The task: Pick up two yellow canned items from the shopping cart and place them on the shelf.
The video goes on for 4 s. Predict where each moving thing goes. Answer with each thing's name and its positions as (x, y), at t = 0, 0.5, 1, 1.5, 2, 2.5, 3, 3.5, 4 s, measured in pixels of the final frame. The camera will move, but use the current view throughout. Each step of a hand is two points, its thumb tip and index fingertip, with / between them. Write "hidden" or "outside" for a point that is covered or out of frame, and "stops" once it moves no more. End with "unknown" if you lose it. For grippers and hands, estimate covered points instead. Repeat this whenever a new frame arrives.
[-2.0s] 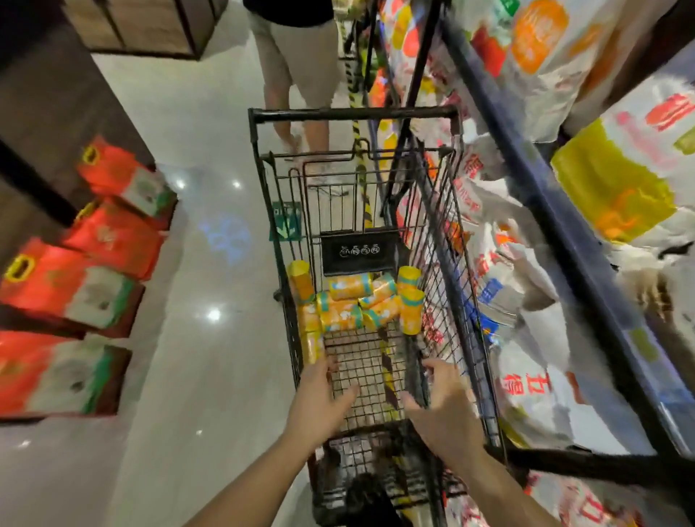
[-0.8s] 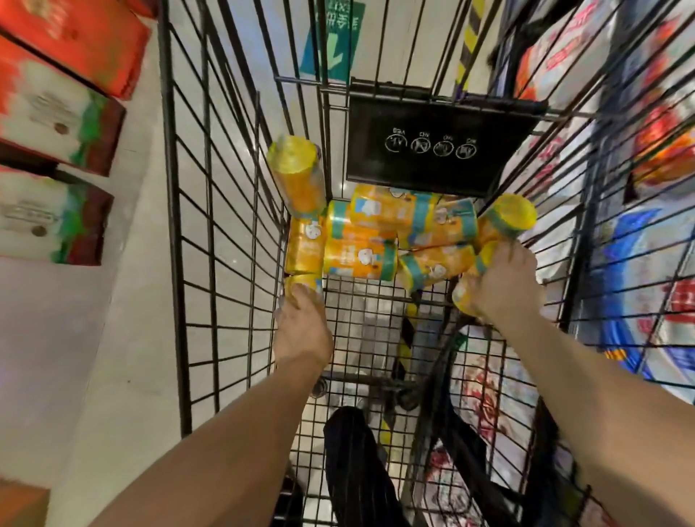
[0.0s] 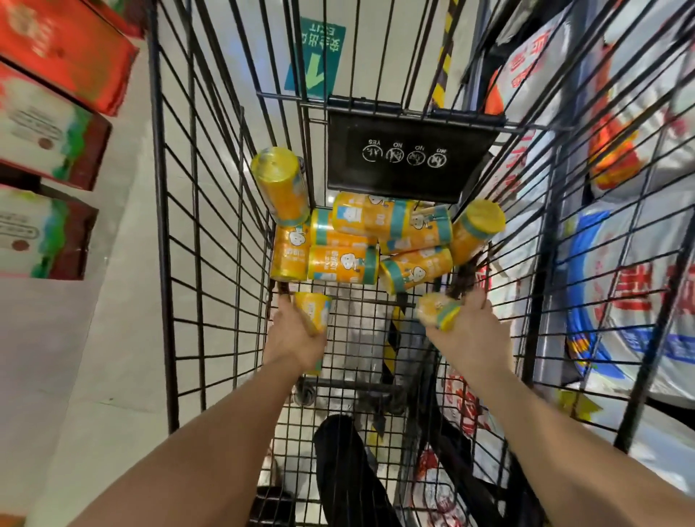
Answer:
yellow roll with teal band: (312, 313) (317, 362) outside hidden hidden hidden hidden hidden hidden
yellow roll with teal band: (439, 312) (402, 402) hidden hidden hidden hidden hidden hidden hidden
left hand: (328, 331)/(298, 304) (332, 360)/(312, 338) outside unknown
right hand: (427, 325)/(467, 301) (415, 391)/(437, 399) unknown

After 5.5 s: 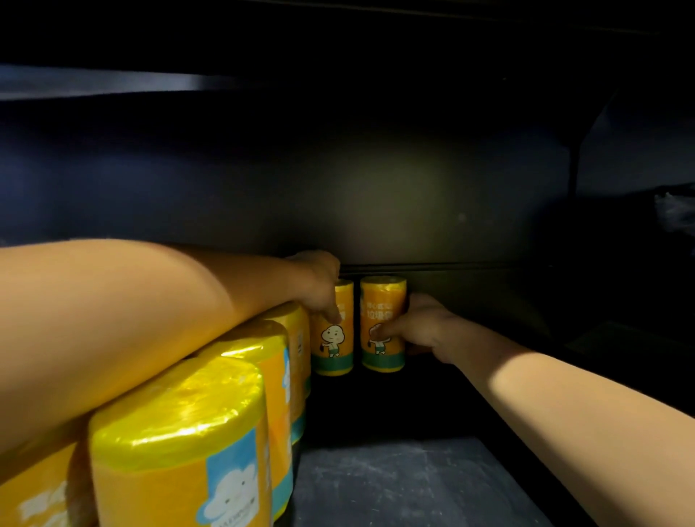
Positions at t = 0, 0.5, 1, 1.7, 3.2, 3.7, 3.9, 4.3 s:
yellow roll with teal band: (332, 328) (331, 329) (329, 349) (329, 349) hidden hidden hidden hidden
left hand: (342, 320)/(336, 280) (347, 293)/(333, 268) (375, 273)/(347, 246) unknown
right hand: (369, 337)/(383, 313) (384, 337)/(393, 313) (421, 353)/(430, 324) unknown

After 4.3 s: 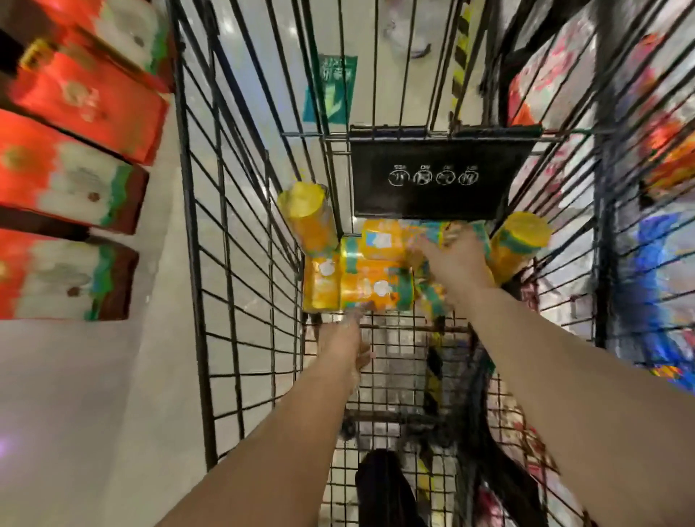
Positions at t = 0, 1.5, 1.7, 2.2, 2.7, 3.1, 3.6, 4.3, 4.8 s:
yellow roll with teal band: (376, 289) (378, 334) (379, 453) hidden hidden hidden hidden hidden hidden
yellow roll with teal band: (400, 240) (463, 354) (518, 481) hidden hidden hidden hidden hidden hidden
left hand: (369, 306)/(358, 320) (395, 320)/(354, 290) (413, 434)/(379, 361) unknown
right hand: (406, 229)/(442, 234) (462, 398)/(466, 347) outside/(527, 440) unknown

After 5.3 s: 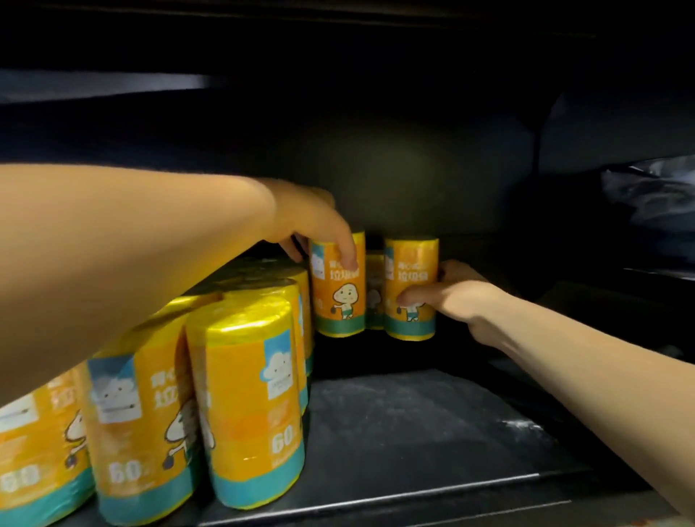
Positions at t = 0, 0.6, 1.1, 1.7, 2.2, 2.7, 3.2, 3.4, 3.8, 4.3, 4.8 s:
yellow roll with teal band: (338, 285) (337, 304) (337, 305) (335, 306) (329, 321) (329, 321) hidden hidden hidden hidden hidden
yellow roll with teal band: (412, 288) (385, 302) (384, 301) (383, 301) (367, 354) (367, 354) hidden hidden hidden hidden hidden
left hand: (355, 269)/(341, 255) (355, 291)/(336, 262) (350, 290)/(337, 264) (354, 254)/(338, 235) (279, 244)/(276, 233) unknown
right hand: (397, 304)/(412, 282) (375, 320)/(382, 293) (370, 317)/(375, 291) (386, 298)/(412, 266) (354, 318)/(360, 290) unknown

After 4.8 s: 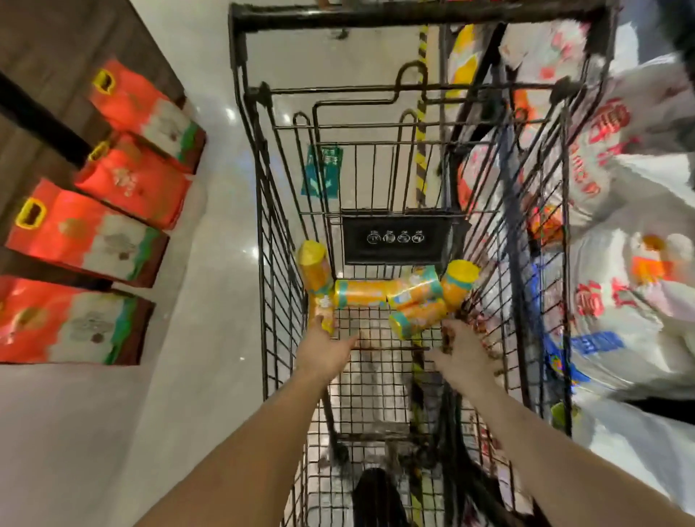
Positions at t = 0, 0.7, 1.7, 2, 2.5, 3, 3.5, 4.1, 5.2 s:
yellow roll with teal band: (315, 266) (315, 261) (338, 297) (354, 312) (365, 411) outside hidden hidden hidden
yellow roll with teal band: (414, 287) (409, 288) (412, 304) (425, 329) (463, 442) hidden hidden hidden hidden
left hand: (356, 333)/(336, 317) (331, 266)/(300, 243) (351, 285)/(326, 278) (357, 294)/(336, 285) (371, 407)/(349, 373) unknown
right hand: (428, 354)/(438, 324) (415, 305)/(421, 270) (410, 322)/(432, 291) (420, 324)/(430, 337) (452, 464)/(444, 460) unknown

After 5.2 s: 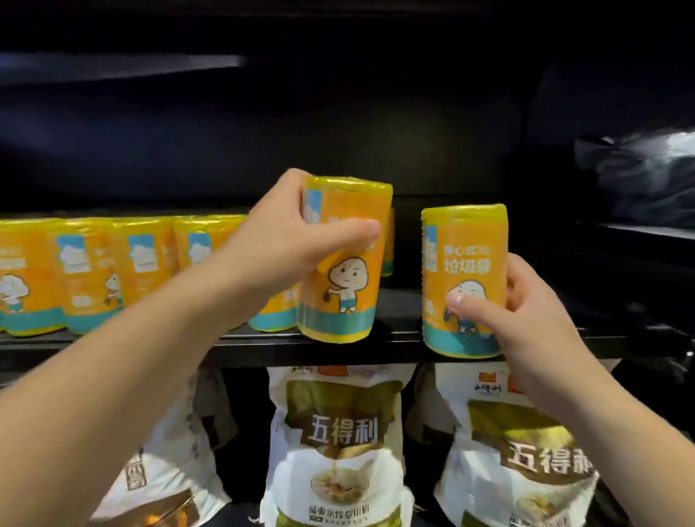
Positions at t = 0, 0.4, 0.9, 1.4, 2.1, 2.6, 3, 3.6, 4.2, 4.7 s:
yellow roll with teal band: (344, 259) (351, 200) (337, 222) (337, 246) (338, 250) (337, 246) (337, 246) hidden hidden hidden
yellow roll with teal band: (464, 280) (416, 213) (375, 219) (368, 227) (368, 231) (377, 228) (377, 228) hidden hidden hidden
left hand: (382, 233)/(345, 203) (379, 178)/(350, 155) (349, 210)/(344, 187) (348, 231)/(339, 212) (345, 239)/(338, 208) (342, 191)/(341, 163) (287, 235)/(291, 212) outside unknown
right hand: (440, 299)/(459, 255) (409, 245)/(426, 214) (376, 250)/(395, 220) (369, 259)/(385, 230) (368, 264)/(385, 238) (388, 240)/(410, 203) (349, 259)/(349, 239) outside/(1, 482) outside outside

